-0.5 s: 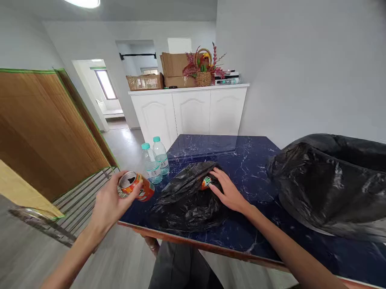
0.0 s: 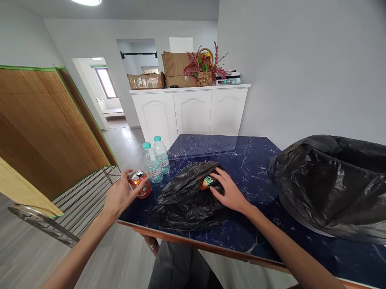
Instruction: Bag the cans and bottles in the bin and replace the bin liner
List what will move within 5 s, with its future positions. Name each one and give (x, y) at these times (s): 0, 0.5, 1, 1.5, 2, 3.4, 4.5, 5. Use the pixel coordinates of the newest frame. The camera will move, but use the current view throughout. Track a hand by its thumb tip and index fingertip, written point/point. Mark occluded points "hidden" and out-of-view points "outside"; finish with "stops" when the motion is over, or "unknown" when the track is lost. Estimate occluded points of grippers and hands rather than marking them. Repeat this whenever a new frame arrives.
orange soda can: (207, 183) (207, 183) (205, 180) (203, 184) (133, 194) stops
loose black plastic bag: (186, 199) (186, 199) (186, 199) (186, 199) (186, 199) (192, 197) (223, 228) (214, 234)
left hand: (146, 179)/(132, 171) (194, 218)/(203, 209) (203, 191)/(199, 174) (203, 192)/(199, 175) (134, 196)/(117, 180) (137, 194)/(113, 177) outside (199, 185)/(194, 183)
right hand: (212, 187)/(209, 174) (214, 189)/(211, 172) (214, 191)/(211, 169) (216, 190)/(213, 168) (214, 189)/(212, 170) (214, 190)/(212, 171) (247, 216)/(250, 211) (222, 231)/(211, 212)

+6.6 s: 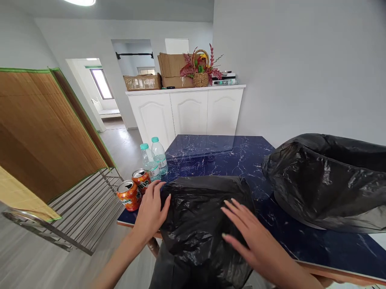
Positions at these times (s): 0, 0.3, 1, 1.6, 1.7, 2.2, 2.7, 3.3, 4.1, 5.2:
loose black plastic bag: (204, 225) (207, 217) (215, 211) (207, 212) (207, 212) (197, 205) (200, 205) (205, 211) (210, 216) (210, 208)
left hand: (171, 195)/(168, 186) (184, 208)/(186, 191) (171, 227)/(177, 209) (166, 228)/(173, 230) (168, 224)/(168, 234) (171, 208)/(176, 192) (172, 227)/(181, 207) (158, 246)/(172, 236) (207, 252)/(212, 216) (204, 220)/(210, 201)
right hand: (226, 238)/(220, 209) (217, 276)/(203, 240) (265, 208)/(257, 199) (235, 216)/(226, 193) (234, 203)/(228, 184) (198, 188)/(192, 174) (212, 192)/(212, 182) (194, 256)/(186, 209) (213, 249)/(207, 206) (216, 219)/(212, 201)

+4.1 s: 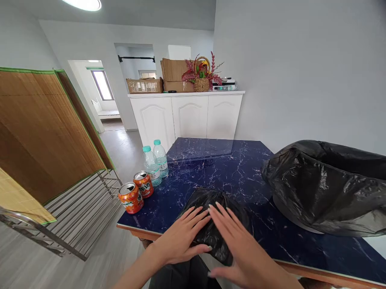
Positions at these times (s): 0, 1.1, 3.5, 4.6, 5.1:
loose black plastic bag: (212, 218) (212, 211) (255, 166) (253, 170) (253, 170)
left hand: (209, 255)/(214, 218) (205, 223)/(212, 203) (252, 179)/(251, 169) (191, 210)/(195, 191) (191, 210)/(196, 192)
right hand: (215, 251)/(209, 209) (218, 222)/(213, 203) unknown

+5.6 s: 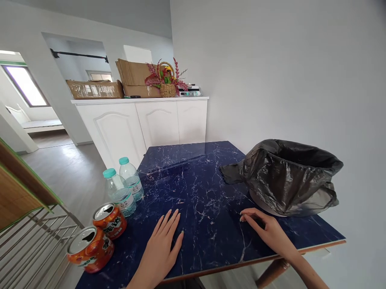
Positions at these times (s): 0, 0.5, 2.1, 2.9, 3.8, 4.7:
clear bottle with teal cap: (131, 180) (131, 180) (131, 180) (131, 180) (135, 182) (195, 166)
black bin liner: (291, 176) (291, 176) (293, 180) (210, 189) stops
mauve plastic waste bin: (286, 187) (286, 187) (289, 189) (209, 200) stops
left hand: (181, 236)/(183, 213) (182, 234)/(184, 213) (182, 238)/(183, 219) (183, 238)/(185, 223) (138, 163)/(135, 160) (212, 159)/(209, 151)
right hand: (245, 217)/(241, 215) (248, 216)/(243, 215) (314, 182)/(297, 179) (232, 186)/(223, 186) (226, 180)/(224, 189) (225, 181)/(223, 190)

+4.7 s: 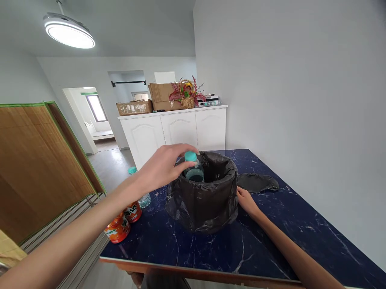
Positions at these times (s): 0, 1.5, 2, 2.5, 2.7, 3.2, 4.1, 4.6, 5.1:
orange soda can: (133, 212) (133, 212) (133, 212) (143, 166) (169, 147) (205, 178) (205, 178) (205, 178) hidden
orange soda can: (118, 229) (118, 229) (118, 229) (118, 229) (118, 229) (118, 229) (176, 154) (197, 175) (197, 175)
clear bottle with teal cap: (142, 195) (193, 162) hidden hidden hidden hidden hidden hidden hidden
left hand: (196, 162)/(198, 155) (190, 156)/(191, 148) (148, 178)/(145, 169) (143, 168)/(136, 156) (165, 150)/(156, 135) (156, 177)/(152, 164) (177, 150)/(168, 142) (183, 161)/(179, 155) (181, 172)/(182, 169)

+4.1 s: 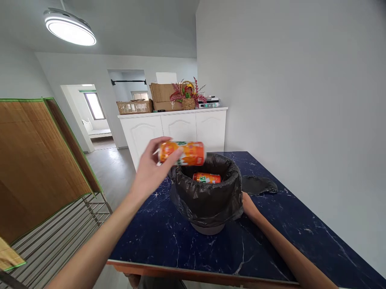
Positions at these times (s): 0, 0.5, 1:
orange soda can: (182, 153) (201, 175) (201, 175)
left hand: (182, 150)/(173, 142) (186, 161)/(181, 155) (184, 172)/(184, 169)

